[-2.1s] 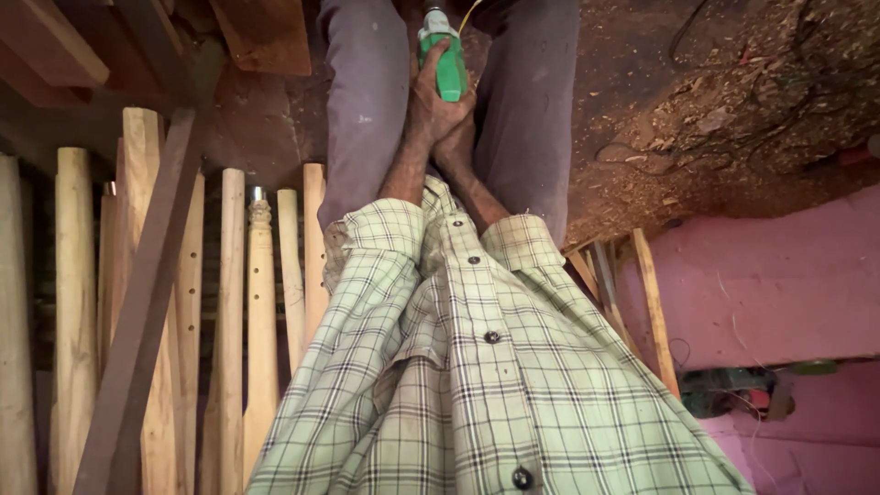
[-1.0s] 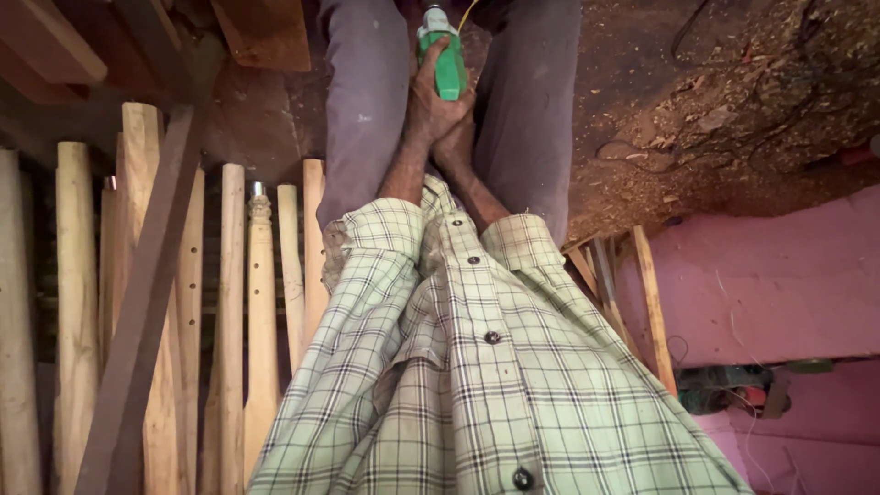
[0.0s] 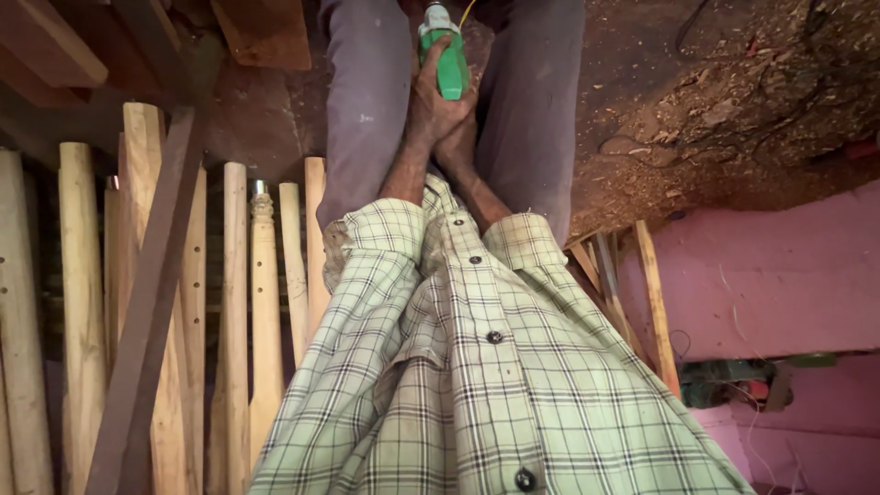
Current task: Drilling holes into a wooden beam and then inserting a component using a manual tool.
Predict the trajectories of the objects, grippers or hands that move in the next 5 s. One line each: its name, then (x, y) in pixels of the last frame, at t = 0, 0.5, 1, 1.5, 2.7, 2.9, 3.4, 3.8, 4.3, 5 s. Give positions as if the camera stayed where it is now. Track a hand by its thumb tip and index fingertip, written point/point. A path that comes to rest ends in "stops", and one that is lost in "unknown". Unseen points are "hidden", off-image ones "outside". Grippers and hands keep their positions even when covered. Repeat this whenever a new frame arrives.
left hand: (471, 82)/(447, 36) (468, 80)/(447, 34) (469, 79)/(447, 33) (468, 78)/(448, 30) (457, 85)/(392, 33) (470, 71)/(424, 19) (473, 78)/(433, 28) (477, 86)/(435, 30) stops

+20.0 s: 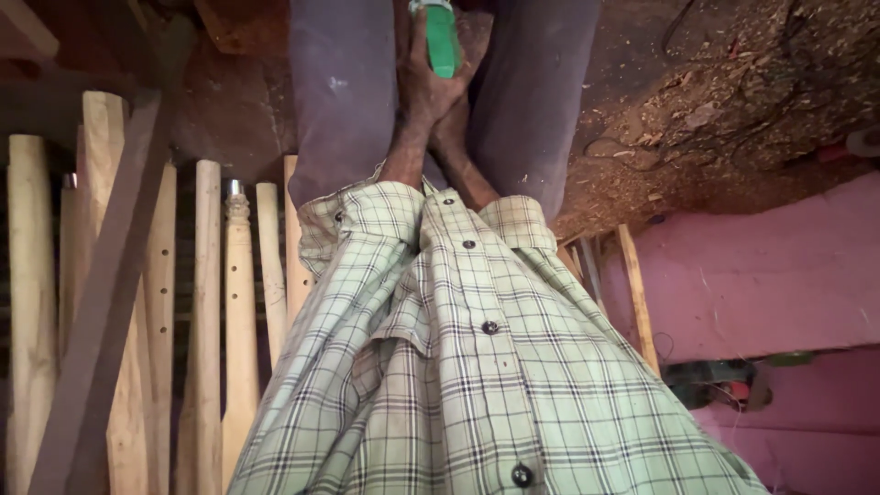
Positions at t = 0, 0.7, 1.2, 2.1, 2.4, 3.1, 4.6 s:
green electric drill: (439, 33) (441, 38) (441, 37) (443, 41) (443, 40) (438, 51) (659, 212)
left hand: (464, 55)/(422, 1) (464, 60)/(423, 5) (465, 58)/(423, 6) (468, 65)/(425, 11) (466, 67)/(426, 13) (465, 70)/(426, 19) (592, 295)/(652, 187)
right hand: (421, 84)/(432, 68) (420, 83)/(436, 66) (421, 87)/(441, 67) (420, 92)/(434, 75) (423, 87)/(434, 72) (425, 100)/(436, 88) (644, 212)/(652, 157)

